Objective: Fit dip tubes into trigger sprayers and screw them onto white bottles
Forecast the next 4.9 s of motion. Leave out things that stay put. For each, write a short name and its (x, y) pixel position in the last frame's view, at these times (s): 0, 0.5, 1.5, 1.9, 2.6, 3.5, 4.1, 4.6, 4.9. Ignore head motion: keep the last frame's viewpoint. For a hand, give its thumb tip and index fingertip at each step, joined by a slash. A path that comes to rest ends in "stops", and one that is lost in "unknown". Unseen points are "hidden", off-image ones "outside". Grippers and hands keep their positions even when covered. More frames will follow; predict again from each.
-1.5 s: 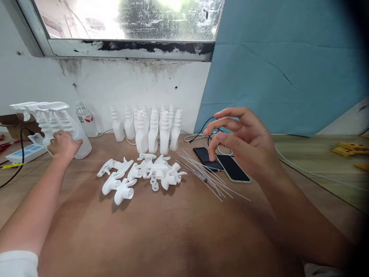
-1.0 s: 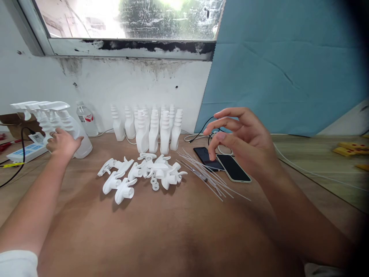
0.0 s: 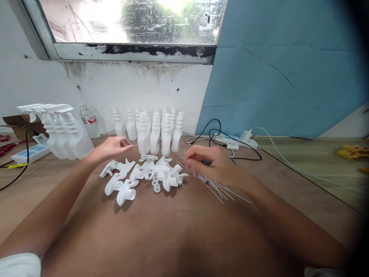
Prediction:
white trigger sprayer: (160, 172) (157, 165) (157, 167) (153, 174) (151, 195) (151, 200) (152, 200) (145, 204) (143, 205)
left hand: (134, 147)/(128, 148) (154, 176)/(166, 167) (161, 189)/(161, 172) (159, 194)/(159, 180) (164, 202)/(163, 191) (158, 194)/(165, 193) (157, 195)/(166, 193) (157, 199)/(164, 197) (155, 200)/(166, 198)
right hand: (187, 163)/(186, 165) (162, 199)/(156, 190) (165, 199)/(156, 196) (168, 186)/(166, 191) (166, 196)/(160, 197) (160, 203)/(157, 201) (161, 203)/(156, 198) (161, 205)/(155, 202) (163, 206)/(156, 204)

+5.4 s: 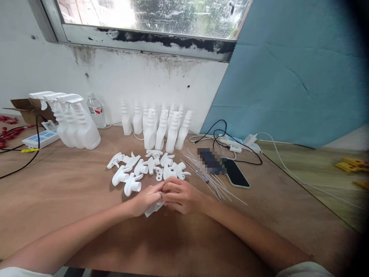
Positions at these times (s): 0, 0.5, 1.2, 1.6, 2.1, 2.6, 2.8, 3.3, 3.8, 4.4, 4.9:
white trigger sprayer: (155, 206) (160, 202) (159, 202) (160, 200) stops
thin translucent dip tube: hidden hidden hidden hidden (207, 170) (200, 161) (197, 163) (195, 163) (196, 160) (205, 174) (214, 192)
left hand: (161, 197)/(173, 194) (166, 209)/(172, 187) (163, 205)/(169, 192) (164, 205)/(167, 201) (164, 204)/(167, 199) (165, 204)/(168, 198) (165, 204)/(167, 198) (165, 204)/(167, 199) stops
right hand: (165, 203)/(163, 203) (171, 198)/(166, 197) (171, 200)/(161, 196) (187, 170)/(184, 171) (203, 165)/(205, 167) (195, 167)/(192, 169) (192, 169)/(190, 171) (191, 168)/(189, 171) (182, 179)/(182, 176) (170, 187)/(168, 189) (172, 189)/(172, 193)

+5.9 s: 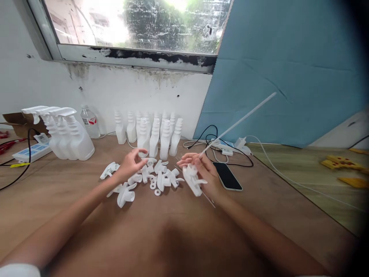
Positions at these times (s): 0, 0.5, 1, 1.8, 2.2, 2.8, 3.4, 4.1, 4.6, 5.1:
white plastic bottle: (143, 138) (138, 136) (136, 136) (187, 216) (185, 221) (183, 217) (177, 216) (175, 217) (175, 220) (175, 220)
white trigger sprayer: (193, 180) (211, 172) (212, 168) (234, 176) (215, 183) (193, 170) (185, 173) (186, 176) (187, 181) (187, 183)
thin translucent dip tube: (235, 125) (181, 130) (179, 135) hidden hidden hidden hidden hidden hidden hidden
left hand: (150, 159)/(147, 154) (138, 146)/(136, 142) (128, 144)/(131, 132) (172, 226)/(177, 211) (171, 234)/(182, 213) (191, 205)/(181, 179) (174, 180)/(174, 187) (175, 186)/(181, 180) (174, 189)/(180, 188) (173, 191)/(179, 193)
right hand: (195, 159)/(190, 164) (202, 152)/(196, 145) (208, 150)/(200, 143) (211, 227)/(204, 195) (198, 241)/(194, 229) unknown

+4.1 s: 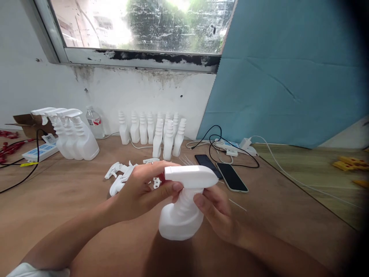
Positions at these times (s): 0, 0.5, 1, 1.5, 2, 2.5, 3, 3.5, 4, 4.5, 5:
white plastic bottle: (182, 216) (182, 220) (183, 220) (183, 217) (179, 219) (180, 219) (178, 220) (181, 224) (198, 187) (103, 135) (98, 141)
white trigger sprayer: (191, 176) hidden (196, 183) (195, 179) (193, 182) (191, 183) (190, 185) (196, 189) (249, 148) (98, 104) (93, 113)
left hand: (180, 186)/(186, 180) (180, 189)/(186, 188) (179, 191)/(184, 193) (179, 193)/(189, 187) (180, 195)/(188, 188) (180, 196)/(189, 187) (180, 198)/(188, 192) (181, 201)/(183, 199) (186, 204)/(189, 180) (109, 138)/(97, 134) (104, 143)/(90, 140)
right hand: (197, 196)/(182, 194) (193, 201)/(180, 197) (193, 203)/(186, 193) (195, 203)/(189, 192) (190, 204)/(191, 189) (197, 205)/(188, 194) (197, 204)/(187, 196) (187, 207)/(190, 198) (233, 166)/(221, 156) (232, 158)/(233, 145) (222, 165)/(219, 160)

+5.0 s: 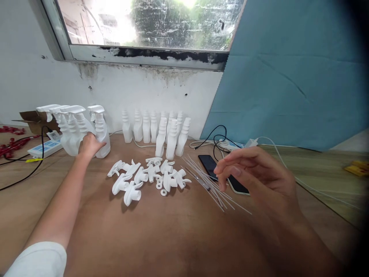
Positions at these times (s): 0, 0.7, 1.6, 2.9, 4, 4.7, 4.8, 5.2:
white trigger sprayer: (97, 110) (86, 111) stops
white trigger sprayer: (151, 172) (151, 172) (151, 171) (167, 199) (167, 214) (169, 215) stops
small white ring gasket: (164, 192) (164, 192) (164, 193) (181, 181) (171, 202) (172, 202) (172, 202) hidden
left hand: (107, 141)/(94, 137) (113, 140)/(89, 133) (156, 166)/(155, 163) (169, 198)/(175, 195) (166, 210)/(171, 210) (167, 211)/(171, 210) (166, 211)/(170, 209) (168, 215)/(171, 200)
right hand: (231, 167)/(229, 162) (228, 169)/(224, 169) (171, 198)/(167, 194) (186, 182)/(184, 184) (175, 213)/(170, 208) (175, 212)/(169, 208) (176, 213)/(169, 208) (203, 175)/(198, 175)

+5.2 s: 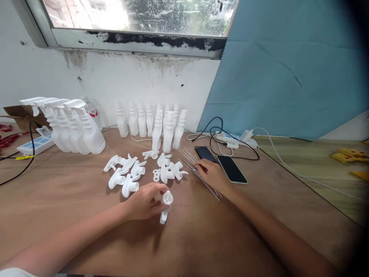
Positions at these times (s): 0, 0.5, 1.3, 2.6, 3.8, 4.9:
white trigger sprayer: (166, 206) (168, 208) (168, 207) (169, 208) (158, 214) (173, 207)
thin translucent dip tube: hidden (207, 174) (193, 155) (189, 182) (186, 187) (193, 182)
left hand: (165, 205)/(168, 191) (168, 208)/(172, 197) (168, 208)/(173, 197) (170, 208)/(174, 199) (168, 204)/(174, 204) (161, 149)/(157, 141)
right hand: (199, 166)/(194, 167) (208, 167)/(207, 170) (192, 173)/(195, 170) (175, 194)/(173, 197) (174, 202)/(173, 207) (177, 200)/(176, 193)

